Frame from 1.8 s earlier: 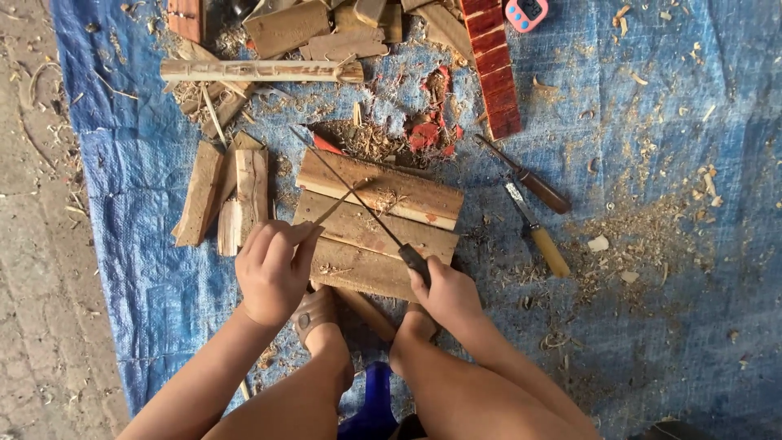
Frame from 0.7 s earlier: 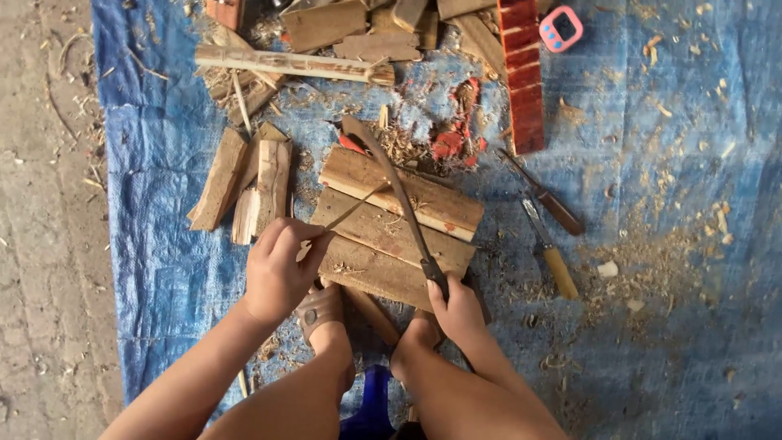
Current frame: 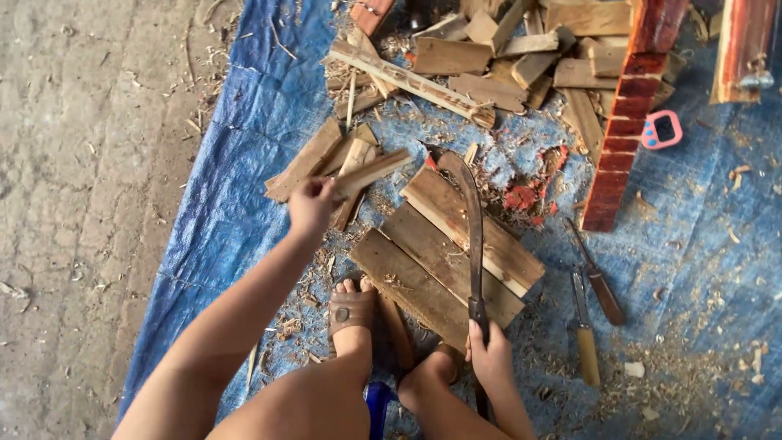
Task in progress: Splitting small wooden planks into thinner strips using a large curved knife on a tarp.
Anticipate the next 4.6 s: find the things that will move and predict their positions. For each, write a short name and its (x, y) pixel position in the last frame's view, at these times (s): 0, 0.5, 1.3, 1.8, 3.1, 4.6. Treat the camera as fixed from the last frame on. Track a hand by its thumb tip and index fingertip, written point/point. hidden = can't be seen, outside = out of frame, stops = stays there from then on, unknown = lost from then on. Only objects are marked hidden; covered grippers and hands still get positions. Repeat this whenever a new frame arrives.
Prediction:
large curved knife: (477, 291) (483, 292) (481, 292) (559, 317) (523, 325) (525, 318)
narrow streaked wooden strip: (369, 175) (380, 191) stops
flat yellowish wooden plank: (341, 152) (341, 152) (340, 172) (435, 248) (449, 239) (466, 229)
left hand: (332, 183)/(334, 184) (293, 201)/(295, 196) (309, 210)/(307, 205) (390, 249)/(404, 229) (397, 262)/(395, 264) (415, 286)/(425, 281)
right hand: (473, 325)/(470, 330) (478, 332)/(474, 337) (479, 329)/(475, 327) (549, 338)/(547, 350) (535, 337)/(547, 340) (514, 321)/(520, 309)

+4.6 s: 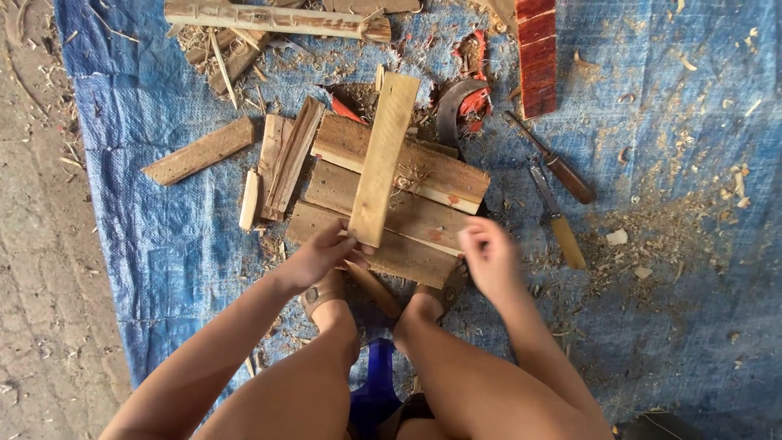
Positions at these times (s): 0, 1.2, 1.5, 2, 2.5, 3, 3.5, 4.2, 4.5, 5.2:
flat yellowish wooden plank: (384, 159) (482, 116) (526, 125) (492, 106) (440, 155) (438, 159) (430, 165) stops
gouge with dark brown handle: (552, 161) (552, 161) (552, 161) (552, 161) (552, 161) (555, 152) (558, 166) (535, 190) (532, 186) (512, 187)
left hand: (352, 237)/(362, 228) (316, 255)/(318, 247) (314, 254)/(315, 246) (317, 240)/(317, 230) (407, 203)/(412, 154) (415, 197)/(415, 148) (417, 209)/(405, 156) stops
right hand: (464, 234)/(468, 220) (523, 184)/(528, 177) (543, 181)/(551, 179) (517, 180)/(525, 176) (506, 160)/(526, 129) (564, 173)/(584, 162) (563, 186)/(580, 177) (549, 206)/(566, 186) (537, 200)/(563, 211) (513, 189)/(542, 202)

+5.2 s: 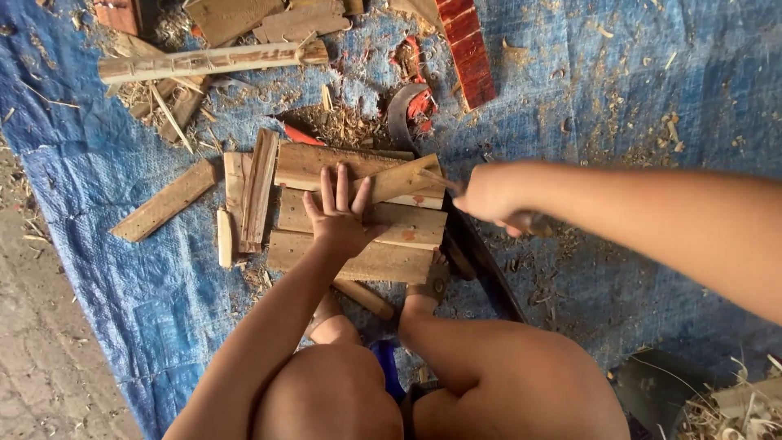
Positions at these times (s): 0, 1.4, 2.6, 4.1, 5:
gouge with dark brown handle: (467, 192) (471, 192) (460, 205) (460, 225) (482, 188)
right hand: (467, 197)/(496, 202) (489, 201)/(499, 189) (454, 214)/(481, 224) (467, 244)/(486, 237) (491, 196)/(505, 182)

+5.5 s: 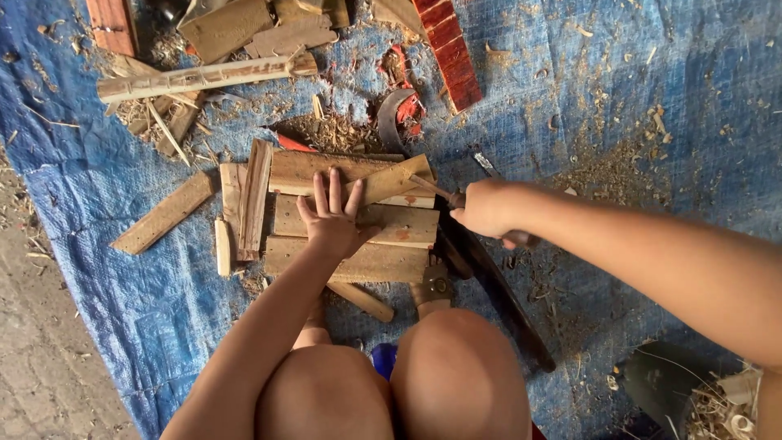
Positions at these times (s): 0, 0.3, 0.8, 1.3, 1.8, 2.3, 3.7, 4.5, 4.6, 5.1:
right hand: (460, 210)/(488, 219) (462, 212)/(491, 216) (474, 207)/(485, 207) (459, 216)/(484, 210) (449, 223)/(475, 237) (466, 231)/(489, 223) (465, 214)/(482, 211) (468, 211)/(482, 205) (456, 219)/(472, 220) (426, 197)/(450, 209)

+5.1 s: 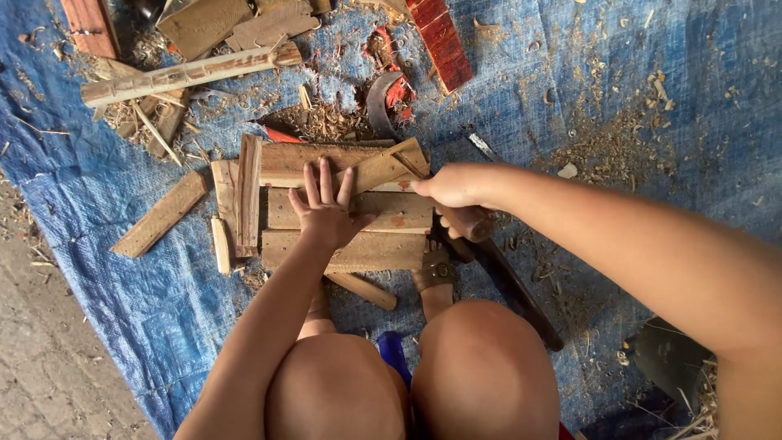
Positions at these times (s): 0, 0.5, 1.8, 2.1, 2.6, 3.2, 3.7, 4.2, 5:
flat yellowish wooden plank: (374, 171) (374, 167) (373, 167) (373, 168) (373, 164) (343, 140) (324, 125) (353, 162) (361, 172)
gouge with dark brown handle: (437, 192) (449, 197) (448, 169) (445, 155) (446, 171) (408, 156) (405, 144) (445, 159) (451, 195)
left hand: (374, 215)/(349, 169) (380, 218)/(348, 166) (383, 216)/(349, 167) (383, 217)/(350, 166) (383, 215)/(350, 164) (374, 216)/(332, 155) (360, 191)/(323, 149) (325, 217)/(343, 184) (357, 200)/(344, 167)
right hand: (415, 183)/(442, 194) (438, 197)/(450, 209) (436, 170)/(471, 176) (455, 159)/(480, 154) (428, 165)/(464, 183) (389, 166)/(425, 176) (397, 147)/(424, 145) (445, 168)/(462, 173) (456, 204)/(475, 201)

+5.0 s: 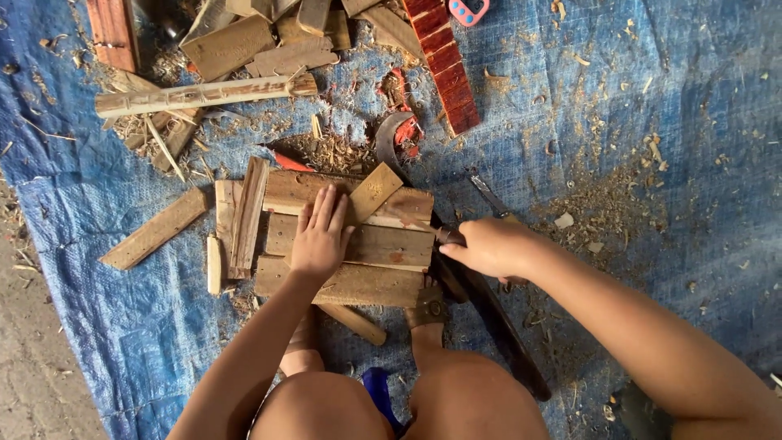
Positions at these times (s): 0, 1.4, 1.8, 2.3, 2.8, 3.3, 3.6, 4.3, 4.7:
gouge with dark brown handle: (448, 236) (428, 218) (429, 227) (419, 224) (435, 212) (422, 229) (430, 217) (427, 218) (417, 226)
right hand: (453, 246)/(471, 243) (428, 229)/(454, 238) (415, 229)/(441, 234) (397, 221)/(424, 238) (443, 215)/(456, 212) (403, 228)/(436, 244) (432, 232)/(457, 234) (426, 228)/(449, 233) (410, 232)/(437, 246)

